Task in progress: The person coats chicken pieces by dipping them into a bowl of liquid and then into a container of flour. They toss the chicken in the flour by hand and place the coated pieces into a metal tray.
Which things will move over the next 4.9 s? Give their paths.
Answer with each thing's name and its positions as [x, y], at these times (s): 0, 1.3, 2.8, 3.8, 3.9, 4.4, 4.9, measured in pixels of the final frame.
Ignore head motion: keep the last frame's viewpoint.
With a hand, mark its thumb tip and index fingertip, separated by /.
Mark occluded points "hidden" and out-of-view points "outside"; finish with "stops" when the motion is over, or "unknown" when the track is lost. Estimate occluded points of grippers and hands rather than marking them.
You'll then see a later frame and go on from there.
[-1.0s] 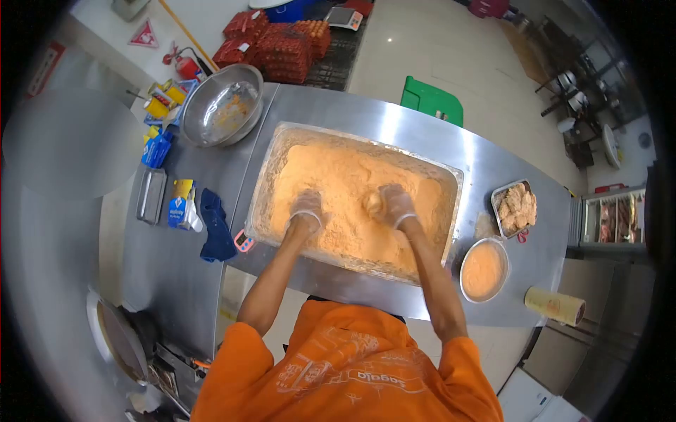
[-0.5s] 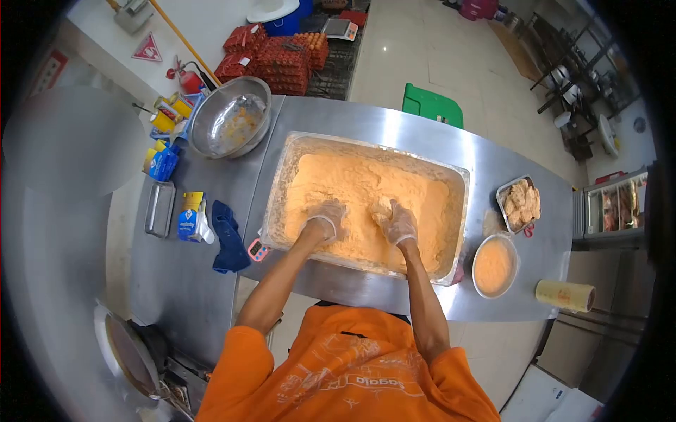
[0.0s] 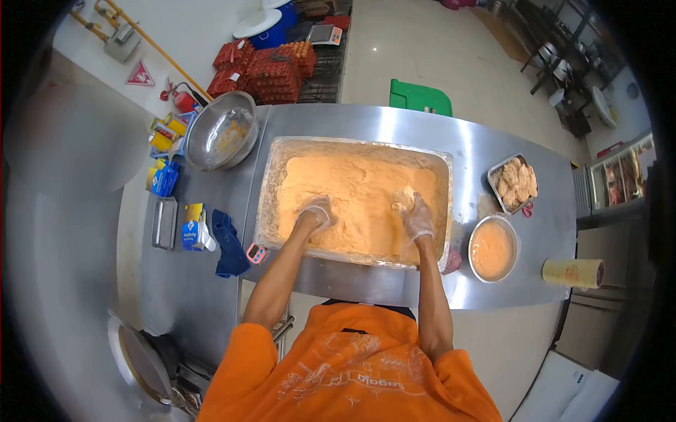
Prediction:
flour-coated chicken piece: [404, 199] [396, 184] [521, 190] hidden hidden hidden hidden
flour-coated chicken piece: [320, 204] [325, 187] [489, 172] hidden hidden hidden hidden
flour-coated chicken piece: hidden hidden hidden hidden hidden [338, 213] [381, 187]
left hand: [337, 222]/[326, 213] [336, 192]/[327, 193] [496, 177]/[492, 172] [304, 205]/[295, 198] [298, 197]/[289, 192] [292, 197]/[283, 193] [303, 201]/[295, 202]
right hand: [401, 208]/[413, 193] [384, 193]/[390, 186] [524, 201]/[524, 189] [321, 237]/[326, 235] [319, 236]/[325, 233] [345, 210]/[341, 206] [350, 194]/[359, 191]

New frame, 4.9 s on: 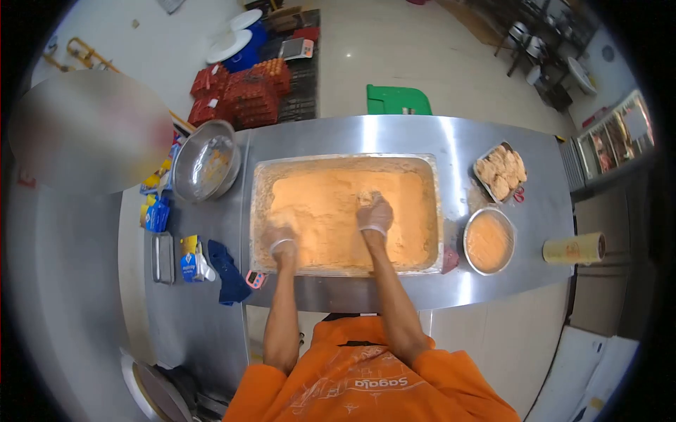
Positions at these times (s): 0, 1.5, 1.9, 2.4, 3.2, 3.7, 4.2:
flour-coated chicken piece: [368, 197] [531, 191] hidden hidden hidden hidden hidden
flour-coated chicken piece: [282, 219] [501, 156] hidden hidden hidden hidden hidden
flour-coated chicken piece: hidden hidden hidden hidden [338, 214] [385, 211] [398, 206]
left hand: [292, 223]/[285, 224] [501, 159]/[495, 155] [494, 147]/[490, 140] [351, 254]/[341, 233] [310, 218]/[306, 197] [347, 249]/[351, 231] [346, 228]/[350, 210]
right hand: [337, 209]/[346, 205] [526, 194]/[532, 187] [504, 182]/[505, 172] [370, 244]/[373, 240] [336, 215]/[345, 204] [387, 213]/[397, 201] [404, 210]/[413, 190]

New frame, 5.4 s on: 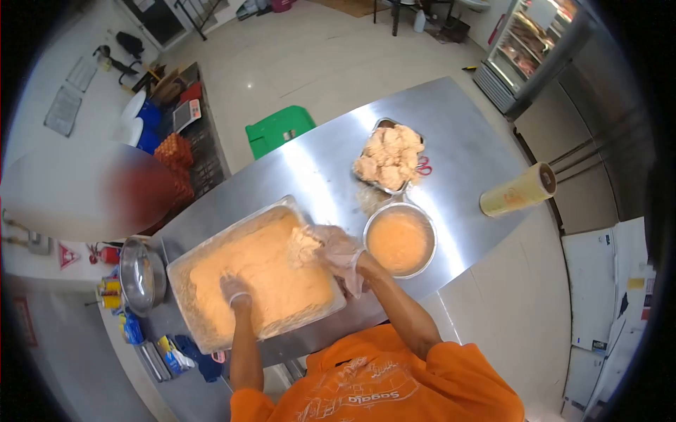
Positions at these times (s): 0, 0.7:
flour-coated chicken piece: [305, 246] [412, 139]
left hand: [241, 279]/[231, 271] [234, 271]/[213, 263]
right hand: [311, 251]/[308, 232] [414, 149]/[416, 143]

